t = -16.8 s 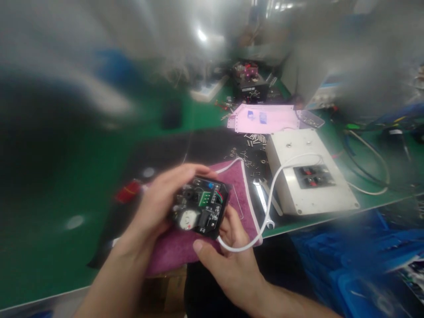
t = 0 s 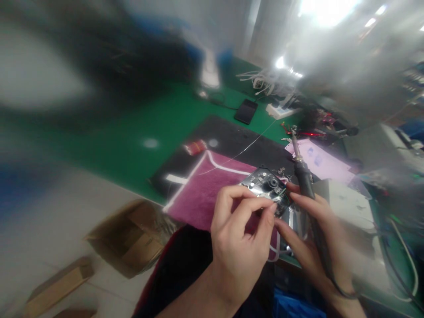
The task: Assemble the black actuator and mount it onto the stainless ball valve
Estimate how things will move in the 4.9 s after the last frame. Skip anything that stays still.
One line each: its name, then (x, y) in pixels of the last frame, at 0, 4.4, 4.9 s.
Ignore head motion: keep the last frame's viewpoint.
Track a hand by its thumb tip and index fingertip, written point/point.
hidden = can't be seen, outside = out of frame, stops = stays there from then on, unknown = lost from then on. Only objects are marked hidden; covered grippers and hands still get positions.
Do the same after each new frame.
black soldering iron: (307, 187) (319, 180) (301, 185)
left hand: (268, 208)/(272, 205) (264, 207)/(266, 210) (252, 221)/(249, 212)
right hand: (280, 221)/(294, 197) (300, 226)/(309, 210) (272, 216)/(286, 193)

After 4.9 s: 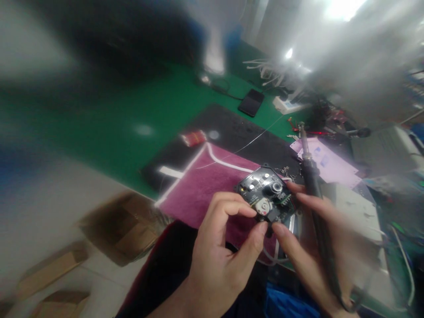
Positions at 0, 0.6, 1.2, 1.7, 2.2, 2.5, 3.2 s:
black soldering iron: (314, 190) (312, 193) (313, 193) (314, 195) (315, 195) (317, 196) (342, 211)
short red wire: (263, 219) (259, 225) (255, 230) (265, 225) hidden hidden hidden
left hand: (254, 226)/(252, 217) (260, 218)/(253, 200) (242, 241)/(246, 241) (252, 232)/(265, 228) (268, 231)/(279, 228) (272, 229)/(275, 224) (275, 218)/(271, 227)
right hand: (276, 222)/(297, 199) (278, 211)/(295, 193) (279, 207)/(296, 193) (281, 209)/(300, 196) (281, 209)/(300, 196) (281, 214)/(304, 198) (288, 233)/(308, 237)

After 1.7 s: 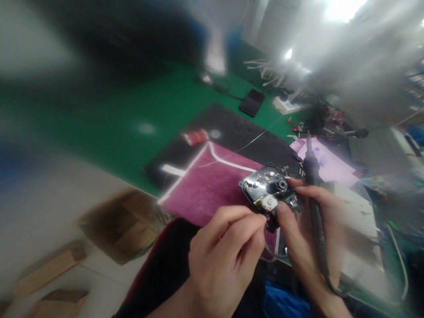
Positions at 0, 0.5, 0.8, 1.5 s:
black soldering iron: (314, 193) (315, 192) (316, 193) (341, 207)
left hand: (254, 228)/(267, 223) (269, 226)/(281, 223) (273, 225)/(276, 220) (276, 214)/(272, 223)
right hand: (282, 206)/(300, 193) (281, 206)/(300, 194) (282, 211)/(304, 196) (288, 228)/(308, 232)

